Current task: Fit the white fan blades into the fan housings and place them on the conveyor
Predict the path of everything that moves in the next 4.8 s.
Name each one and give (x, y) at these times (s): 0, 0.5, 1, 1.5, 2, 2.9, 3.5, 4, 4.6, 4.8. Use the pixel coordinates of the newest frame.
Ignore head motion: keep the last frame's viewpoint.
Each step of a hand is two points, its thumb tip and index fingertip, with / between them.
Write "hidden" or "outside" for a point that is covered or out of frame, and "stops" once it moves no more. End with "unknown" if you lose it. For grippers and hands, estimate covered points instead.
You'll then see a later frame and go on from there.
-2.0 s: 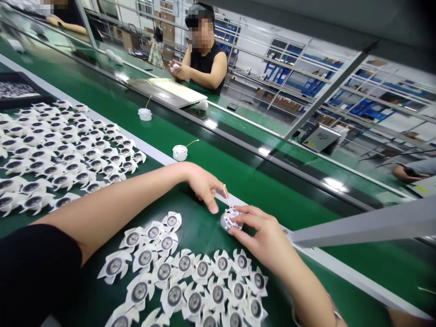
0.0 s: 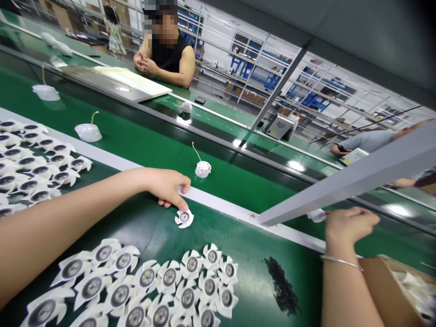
white fan housing with wire: (317, 215) (270, 233) (225, 223) (172, 221) (177, 222) (207, 175) stops
cluster of white fan blades: (146, 289) (146, 289) (146, 289) (146, 289) (146, 289) (154, 316) (163, 280) (171, 280) stops
left hand: (187, 212)/(183, 196) (187, 212)/(182, 196) (190, 215)/(184, 197) (192, 201)/(191, 195) (183, 213)/(192, 195) outside/(136, 247) outside/(169, 238) outside/(177, 248) outside/(186, 246) (152, 314)/(188, 249)
right hand: (354, 204)/(359, 202) (297, 198)/(288, 187) (232, 231)/(231, 214) (192, 230)/(187, 221) (190, 228)/(186, 222) outside/(204, 252) outside/(186, 234) (183, 286)/(192, 229) outside/(187, 235) (176, 298)/(193, 230)

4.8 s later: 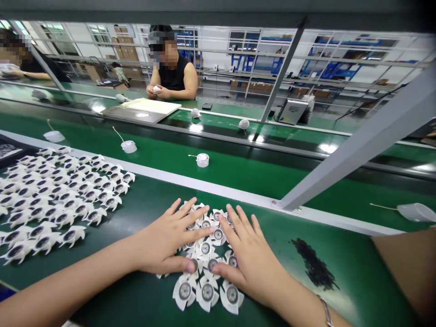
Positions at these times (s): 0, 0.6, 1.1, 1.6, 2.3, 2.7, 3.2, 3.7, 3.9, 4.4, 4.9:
left hand: (196, 275)/(216, 230) (189, 300)/(218, 243) unknown
right hand: (212, 267)/(218, 217) (212, 267)/(218, 218) (207, 276)/(214, 219) (234, 267)/(230, 213) (230, 309)/(219, 222) (217, 301)/(217, 222) (276, 212)/(266, 201) (247, 219)/(243, 212) (244, 221)/(239, 210) (235, 273)/(236, 208) (241, 233)/(241, 200)

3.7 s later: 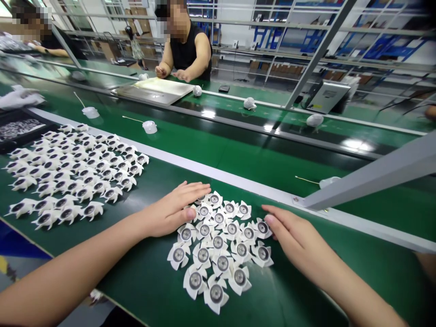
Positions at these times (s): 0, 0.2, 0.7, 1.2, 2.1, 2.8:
white fan housing with wire: (330, 183) (330, 183) (330, 183) (330, 183) (276, 168) (270, 252)
left hand: (197, 215)/(213, 192) (198, 218)/(214, 194) (196, 220)/(216, 194) (188, 201)/(212, 187) (233, 163)/(231, 166) (233, 171)/(233, 169)
right hand: (269, 214)/(261, 206) (264, 217)/(257, 204) (249, 267)/(255, 201) (260, 228)/(261, 193) (271, 175)/(278, 161) (279, 278)/(279, 264)

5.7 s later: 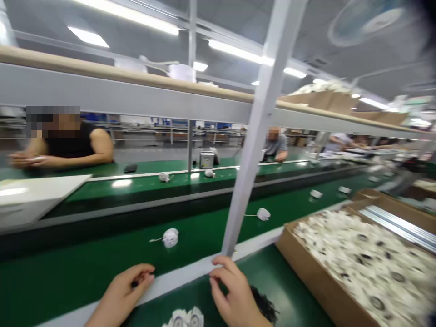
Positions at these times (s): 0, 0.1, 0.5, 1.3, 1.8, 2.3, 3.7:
white fan housing with wire: (263, 214) (263, 214) (263, 214) (263, 214) (263, 214) (229, 227) (196, 309)
right hand: (218, 280)/(210, 279) (219, 281)/(213, 278) (216, 284)/(211, 277) (217, 282)/(208, 279) (206, 242)/(205, 238) (213, 234)/(218, 228) (205, 326)/(201, 313)

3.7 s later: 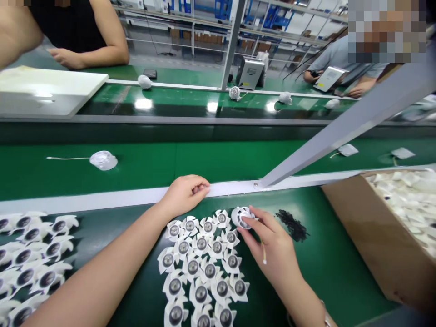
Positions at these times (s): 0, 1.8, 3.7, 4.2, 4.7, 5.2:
white fan housing with wire: (243, 217) (213, 152) (184, 145) (120, 151) outside outside
white fan housing with wire: (347, 150) (347, 150) (347, 150) (347, 150) (323, 151) (260, 153)
left hand: (206, 189)/(209, 188) (207, 187)/(206, 186) (194, 154)/(194, 144) (187, 154)/(184, 144) (197, 166)/(194, 163) (203, 170)/(205, 171)

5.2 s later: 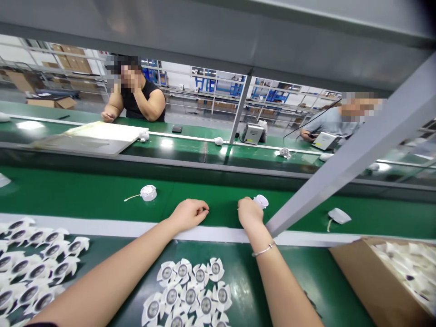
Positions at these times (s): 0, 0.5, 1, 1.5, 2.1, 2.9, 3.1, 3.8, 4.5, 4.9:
white fan housing with wire: (261, 202) (251, 199) (244, 200) (238, 200) (211, 224) (211, 252) (206, 256) (213, 251) (182, 199) (182, 199)
white fan housing with wire: (339, 215) (339, 215) (339, 215) (339, 215) (339, 215) (339, 215) (339, 215) (339, 215) (238, 210) (238, 235)
left hand: (206, 211)/(208, 212) (207, 214)/(209, 215) (207, 216)/(210, 216) (208, 222)/(213, 213) (214, 238)/(217, 217) (212, 215)/(213, 207) (211, 215)/(213, 210) (211, 215)/(213, 213) (180, 185)/(190, 184) (217, 253)/(215, 243)
right hand: (236, 211)/(241, 208) (230, 208)/(234, 205) (222, 211)/(226, 208) (226, 202)/(226, 203) (210, 216)/(215, 211) (228, 269)/(230, 258) (227, 269)/(224, 262) (232, 263)/(230, 260) (244, 217)/(234, 201) (233, 236)/(245, 217)

